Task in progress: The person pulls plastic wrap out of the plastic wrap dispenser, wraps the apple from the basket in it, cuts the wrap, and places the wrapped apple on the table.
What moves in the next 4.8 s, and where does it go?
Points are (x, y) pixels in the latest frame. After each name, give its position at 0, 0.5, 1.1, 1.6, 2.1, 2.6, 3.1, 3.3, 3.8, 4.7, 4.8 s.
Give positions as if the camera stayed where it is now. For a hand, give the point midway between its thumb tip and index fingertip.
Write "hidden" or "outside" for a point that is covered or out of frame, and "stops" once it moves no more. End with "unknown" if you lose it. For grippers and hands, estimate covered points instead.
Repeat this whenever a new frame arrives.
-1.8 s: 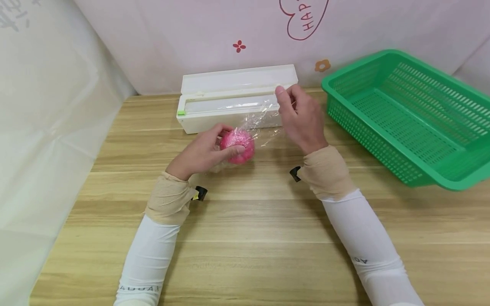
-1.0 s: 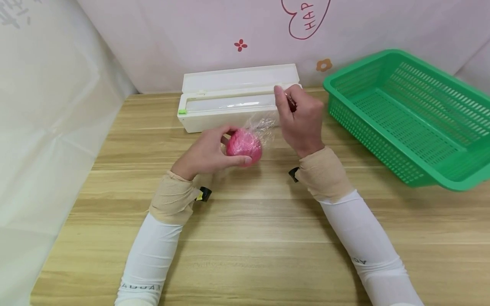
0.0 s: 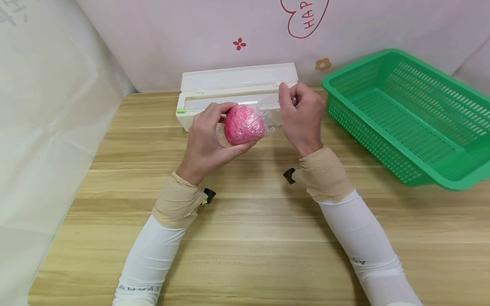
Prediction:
pink apple: (244, 126) (245, 124) (246, 123) (248, 124) (249, 125) (248, 121) (253, 126) stops
left hand: (251, 126) (251, 123) (252, 122) (253, 122) (252, 125) (252, 121) (257, 124) (260, 126) (257, 122) stops
right hand: (289, 95) (279, 98) (270, 102) (262, 104) (255, 101) (280, 93) (256, 103) (260, 105) (259, 91) (259, 101) (263, 100)

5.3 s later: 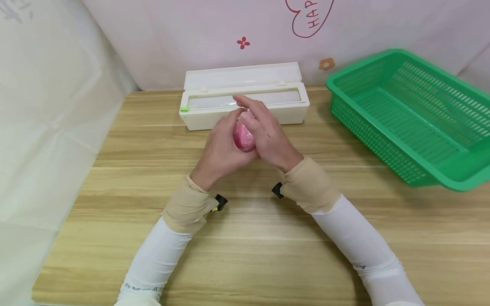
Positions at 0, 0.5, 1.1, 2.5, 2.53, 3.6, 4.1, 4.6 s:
pink apple: (246, 133) (234, 115) (239, 119) (236, 115) (238, 117) (248, 124) stops
clear plastic wrap sheet: (246, 133) (257, 108) (262, 113) (264, 104) (265, 108) (266, 115) stops
left hand: (260, 129) (245, 116) (248, 119) (244, 115) (246, 116) (255, 125) stops
right hand: (246, 102) (286, 89) (286, 93) (300, 78) (297, 79) (297, 87) stops

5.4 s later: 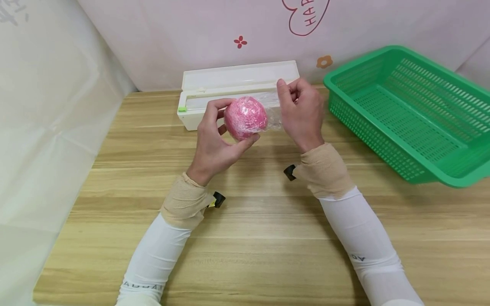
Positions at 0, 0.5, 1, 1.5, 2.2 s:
pink apple: (246, 118) (247, 117) (246, 117) (246, 117) (241, 109)
clear plastic wrap sheet: (261, 115) (257, 114) (252, 116) (251, 117) (248, 110)
right hand: (287, 89) (276, 94) (266, 98) (258, 99) (276, 80)

